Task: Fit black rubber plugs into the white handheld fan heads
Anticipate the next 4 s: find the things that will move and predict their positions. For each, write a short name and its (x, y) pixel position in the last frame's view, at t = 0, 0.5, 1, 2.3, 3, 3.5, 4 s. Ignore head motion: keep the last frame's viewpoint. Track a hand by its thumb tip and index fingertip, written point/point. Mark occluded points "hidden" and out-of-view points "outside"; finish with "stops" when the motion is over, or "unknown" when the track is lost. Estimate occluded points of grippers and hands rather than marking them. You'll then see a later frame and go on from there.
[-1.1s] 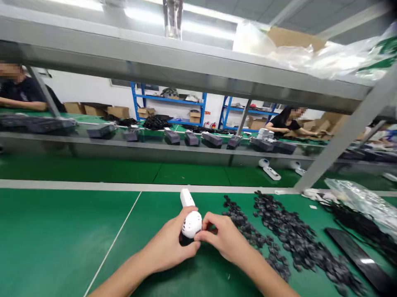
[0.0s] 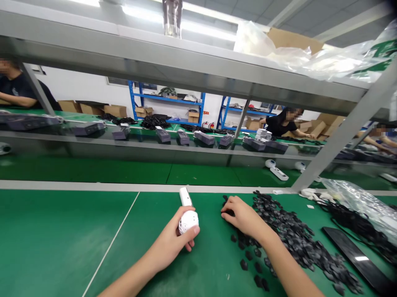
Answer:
white handheld fan: (188, 214) (181, 210) (184, 212) (196, 217) (182, 219) (190, 225) (197, 217)
black pentagonal rubber plug: (223, 211) (200, 225) (200, 236) (201, 241) (186, 245) (186, 252) (186, 248)
black pentagonal rubber plug: hidden hidden hidden (224, 198) (199, 238) hidden hidden
left hand: (198, 226)/(194, 211) (199, 235)/(195, 215) (199, 242)/(205, 223) (203, 241)/(194, 201) (197, 244)/(200, 227) (194, 254)/(204, 235) (194, 251)/(200, 235)
right hand: (224, 213)/(223, 215) (202, 226)/(200, 230) (200, 236)/(202, 242) (226, 197)/(226, 197) (200, 239)/(200, 241) (199, 248)/(198, 240) (199, 244)/(199, 244)

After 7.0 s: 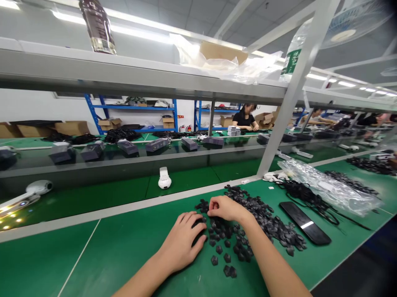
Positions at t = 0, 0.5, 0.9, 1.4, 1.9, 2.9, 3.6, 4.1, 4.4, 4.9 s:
left hand: (204, 236)/(208, 229) (203, 236)/(211, 221) (202, 232)/(206, 216) (201, 233)/(206, 218) (201, 234)/(206, 220) (203, 233)/(206, 218) (203, 234)/(206, 223) stops
right hand: (211, 213)/(213, 212) (219, 187)/(220, 192) (229, 200)/(227, 201) (226, 200)/(223, 197) (225, 200)/(224, 200) (228, 193)/(226, 194) (228, 197)/(226, 197) (227, 197)/(225, 198) (221, 196)/(219, 200) (226, 196)/(224, 198)

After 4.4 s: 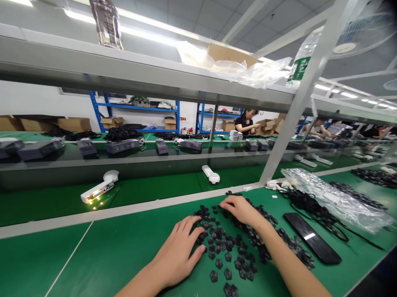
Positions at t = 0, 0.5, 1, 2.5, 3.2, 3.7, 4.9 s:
right hand: (223, 204)/(221, 208) (229, 203)/(226, 205) (224, 210)/(219, 211) (237, 228)/(237, 223) (227, 220)/(228, 219) (235, 215)/(235, 219) (229, 212)/(228, 217)

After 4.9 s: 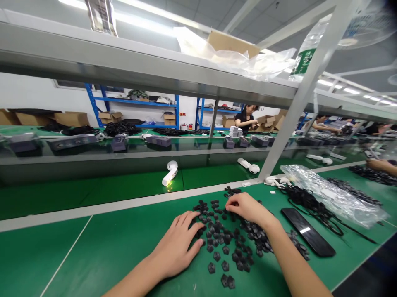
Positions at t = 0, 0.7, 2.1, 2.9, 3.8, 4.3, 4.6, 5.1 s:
right hand: (227, 207)/(226, 212) (240, 216)/(240, 217) (233, 207)/(236, 208) (228, 201)/(230, 209) (232, 201)/(231, 207) (241, 213)/(239, 211) (236, 207)/(234, 209) (245, 219)/(246, 219)

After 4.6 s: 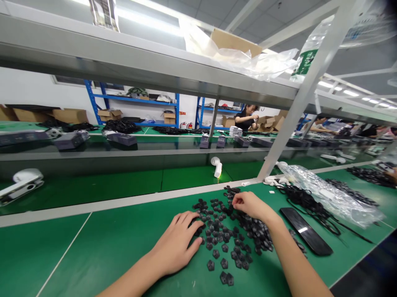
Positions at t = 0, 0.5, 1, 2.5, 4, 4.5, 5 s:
right hand: (235, 206)/(234, 208) (245, 217)/(246, 217) (242, 207)/(241, 211) (246, 232)/(244, 229) (251, 238)/(248, 240) (261, 236)/(252, 230) (260, 236)/(253, 231)

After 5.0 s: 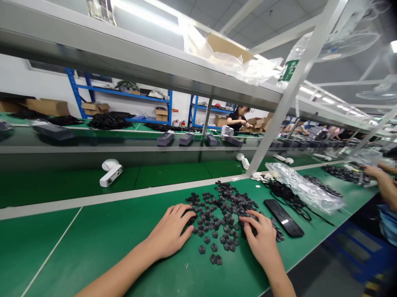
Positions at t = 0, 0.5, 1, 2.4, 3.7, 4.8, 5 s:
right hand: (246, 224)/(240, 220) (250, 220)/(246, 219) (247, 223)/(245, 228) (245, 221)/(245, 223) (246, 224)/(240, 219) (248, 211)/(244, 210) (249, 220)/(240, 216)

